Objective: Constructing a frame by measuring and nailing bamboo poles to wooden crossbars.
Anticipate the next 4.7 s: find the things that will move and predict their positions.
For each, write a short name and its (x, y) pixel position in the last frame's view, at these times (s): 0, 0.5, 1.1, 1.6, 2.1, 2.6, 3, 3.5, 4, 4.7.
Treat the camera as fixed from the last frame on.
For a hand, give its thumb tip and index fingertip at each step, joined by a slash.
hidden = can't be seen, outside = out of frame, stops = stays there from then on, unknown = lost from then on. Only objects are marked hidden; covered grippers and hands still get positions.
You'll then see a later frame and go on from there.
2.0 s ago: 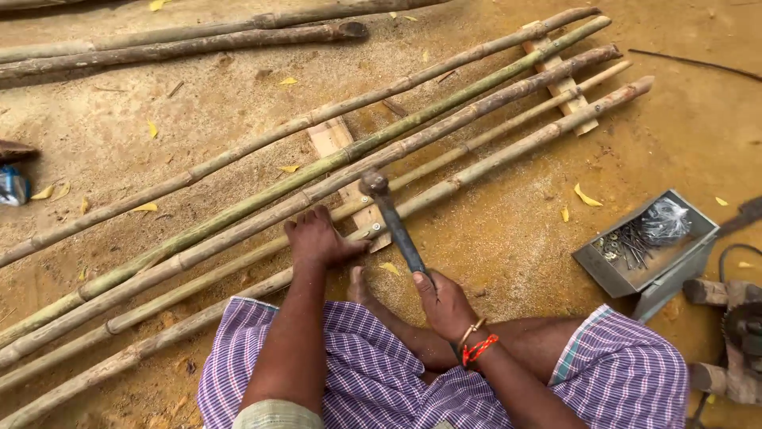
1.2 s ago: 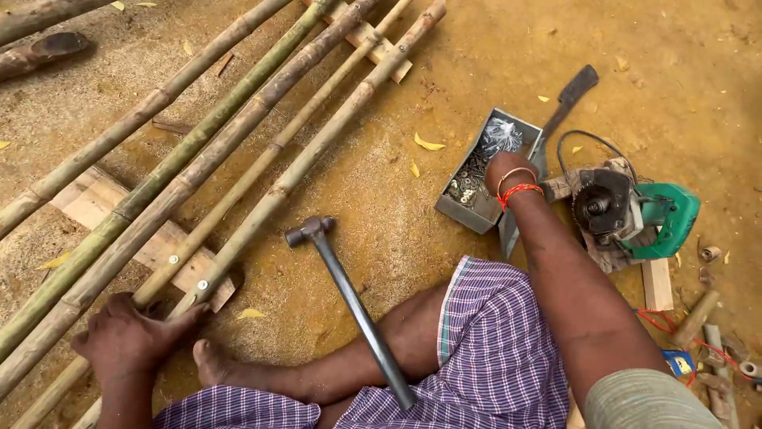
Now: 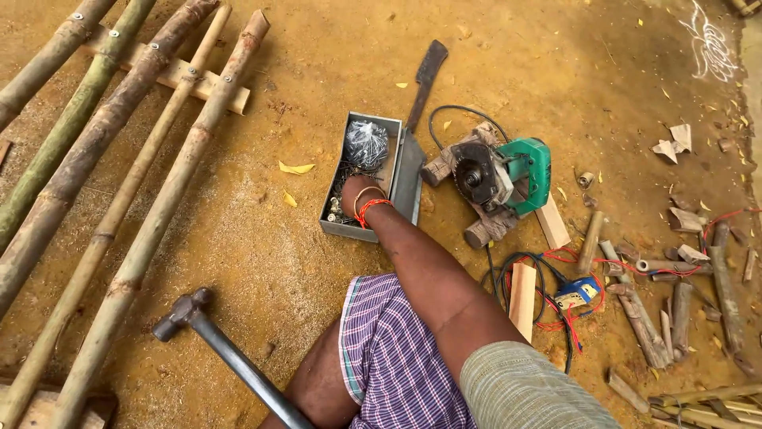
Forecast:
ball-peen hammer: (232, 357) (232, 357) (232, 357) (232, 357) (232, 357) (232, 357) (232, 357) (232, 357) (232, 357) (140, 380)
nail with metal washer: hidden hidden (184, 421) outside outside outside outside outside outside outside
right hand: (351, 203)/(356, 200) (362, 199)/(367, 199) (212, 389)/(226, 386) (178, 409)/(177, 401) (157, 411)/(161, 398) (159, 415)/(159, 401) outside/(153, 423) (207, 396)/(192, 391) (245, 384)/(249, 320) (170, 407)/(182, 414)

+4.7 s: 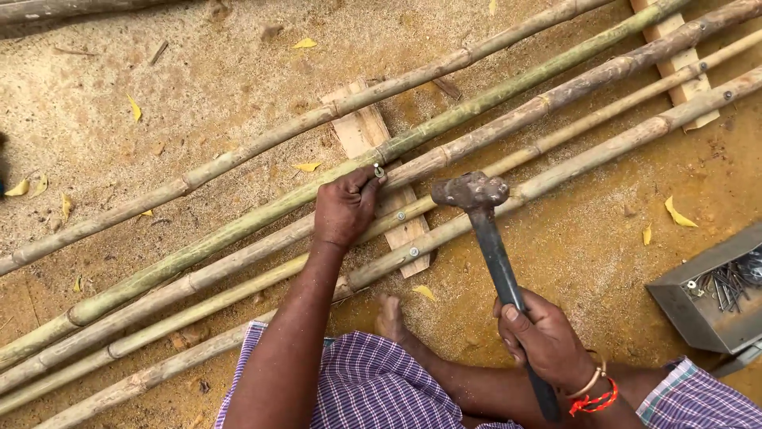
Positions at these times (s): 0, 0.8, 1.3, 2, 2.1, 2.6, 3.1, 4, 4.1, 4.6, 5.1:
ball-peen hammer: (501, 274) (448, 261) (524, 322) (442, 255) (454, 255) (445, 257) (611, 188) (499, 239) (545, 207) (468, 255) (730, 276)
nail with metal washer: (379, 173) (384, 182) (388, 188) stops
left hand: (382, 177)/(382, 170) (387, 180)/(389, 179) (362, 224)/(329, 180) (343, 224)/(301, 171) (344, 219)/(303, 166) (349, 223)/(306, 168) (350, 224)/(302, 169) (354, 218)/(302, 161) (356, 221)/(304, 166) (354, 217)/(302, 160) (356, 223)/(306, 167)
right hand: (508, 310)/(497, 316) (463, 296)/(474, 303) (522, 333)/(525, 351) (467, 270)/(481, 282) (470, 266)/(484, 282) (480, 263)/(490, 267) (529, 276)/(528, 268) (502, 250)/(505, 267) (546, 238)/(537, 252) (488, 254)/(497, 261) (632, 228)/(593, 210)

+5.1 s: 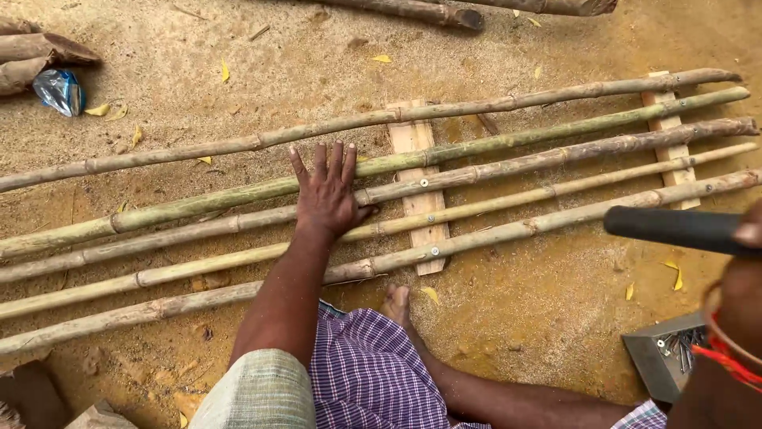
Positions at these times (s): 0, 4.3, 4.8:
ball-peen hammer: (685, 229) (503, 366) (503, 366)
left hand: (380, 208)/(350, 150) (501, 291)/(508, 297) (502, 292)/(509, 297)
right hand: (622, 220)/(592, 213) (514, 297)/(516, 296) (535, 310)/(534, 304)

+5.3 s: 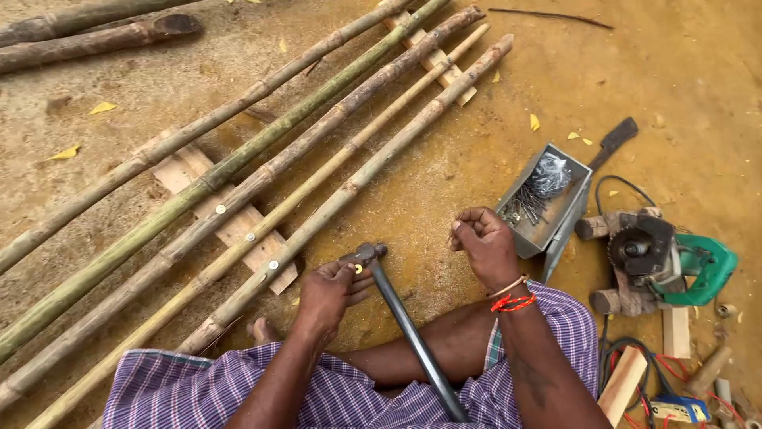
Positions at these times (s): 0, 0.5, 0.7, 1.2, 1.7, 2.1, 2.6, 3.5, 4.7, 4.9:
ball-peen hammer: (405, 324) (405, 324) (405, 324) (405, 324) (405, 324) (405, 324) (405, 324) (405, 324) (418, 286) (380, 272)
brass-coloured washer: (357, 268) (356, 267) (357, 267) (360, 263) (363, 268) (367, 267) (372, 266) (378, 267) (184, 170) (198, 178)
thin steel nail: hidden hidden hidden hidden hidden hidden hidden (394, 258) (182, 169) (196, 177)
left hand: (355, 267)/(366, 264) (352, 266)/(358, 270) (350, 265)/(356, 270) (355, 261)/(363, 264) (360, 267)/(369, 267) (361, 265)/(369, 268) (363, 264)/(373, 267) (376, 266)/(385, 264) (199, 174)/(201, 177) (201, 178)/(208, 189)
right hand: (461, 225)/(462, 220) (544, 204)/(543, 204) (545, 214)/(548, 211) (534, 199)/(533, 199) (502, 219)/(500, 215) (537, 206)/(535, 205) (532, 213)/(538, 212) (402, 261)/(408, 243) (400, 284)/(403, 293) (384, 282)/(375, 299)

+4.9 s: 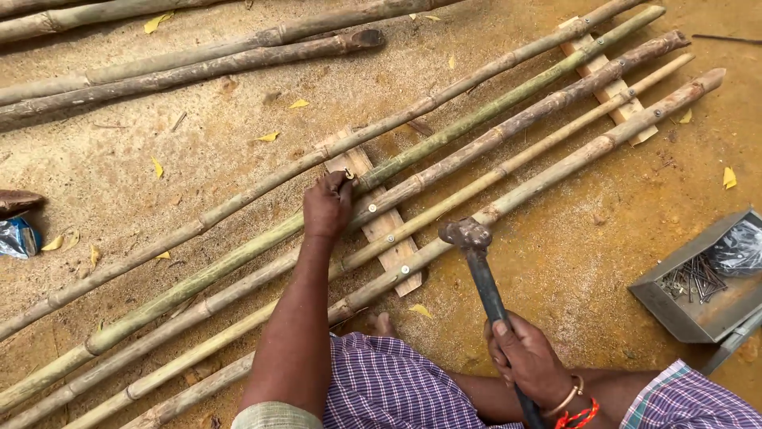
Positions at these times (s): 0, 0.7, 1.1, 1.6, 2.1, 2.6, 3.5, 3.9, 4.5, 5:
ball-peen hammer: (494, 307) (425, 221) (420, 236) (438, 222) (421, 207) (400, 209) (499, 329) (511, 343) stops
left hand: (349, 175)/(352, 186) (359, 184)/(361, 182) (353, 201)/(341, 191) (339, 200)/(316, 198) (342, 204)/(318, 200) (342, 202)/(316, 196) (342, 204)/(314, 195) (331, 191)/(308, 178) (460, 264)/(446, 258) (474, 268)/(460, 263)
right hand: (499, 321)/(485, 334) (420, 238)/(421, 258) (420, 254)/(423, 271) (444, 260)/(436, 269) (421, 238)/(420, 253) (397, 241)/(405, 249) (497, 330)/(500, 352) (691, 270)/(688, 271) (690, 282)/(693, 282) (667, 287)/(682, 292)

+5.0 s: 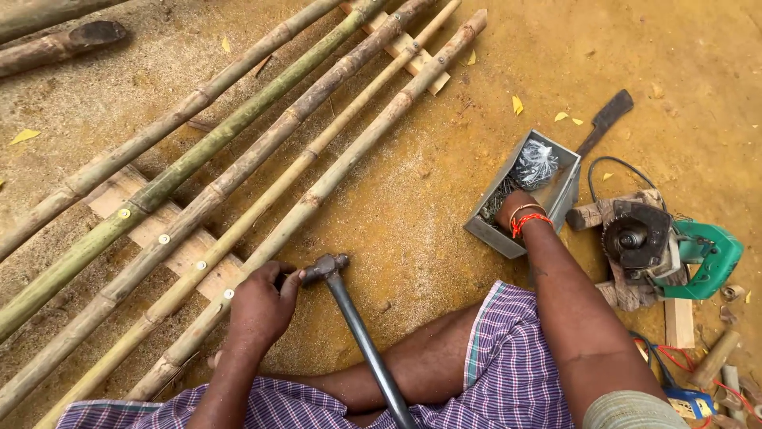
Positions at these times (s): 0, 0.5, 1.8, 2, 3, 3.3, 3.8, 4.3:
ball-peen hammer: (360, 334) (360, 334) (360, 334) (360, 334) (403, 278) (308, 258) (141, 207) (149, 152)
nail with metal washer: hidden hidden (339, 307) (333, 308) (78, 163) (82, 170) (101, 188) outside
left hand: (301, 274)/(290, 272) (307, 273)/(301, 273) (324, 306)/(336, 292) (333, 299)/(341, 283) (78, 167)/(90, 175) (89, 177)/(101, 188) (93, 184)/(96, 179) (35, 198)/(2, 162)
right hand: (501, 218)/(513, 218) (508, 204)/(516, 207) (351, 322)/(348, 310) (354, 315)/(349, 305) (410, 302)/(413, 303) (319, 274)/(320, 285) (131, 211)/(171, 225) (143, 184)/(174, 214)

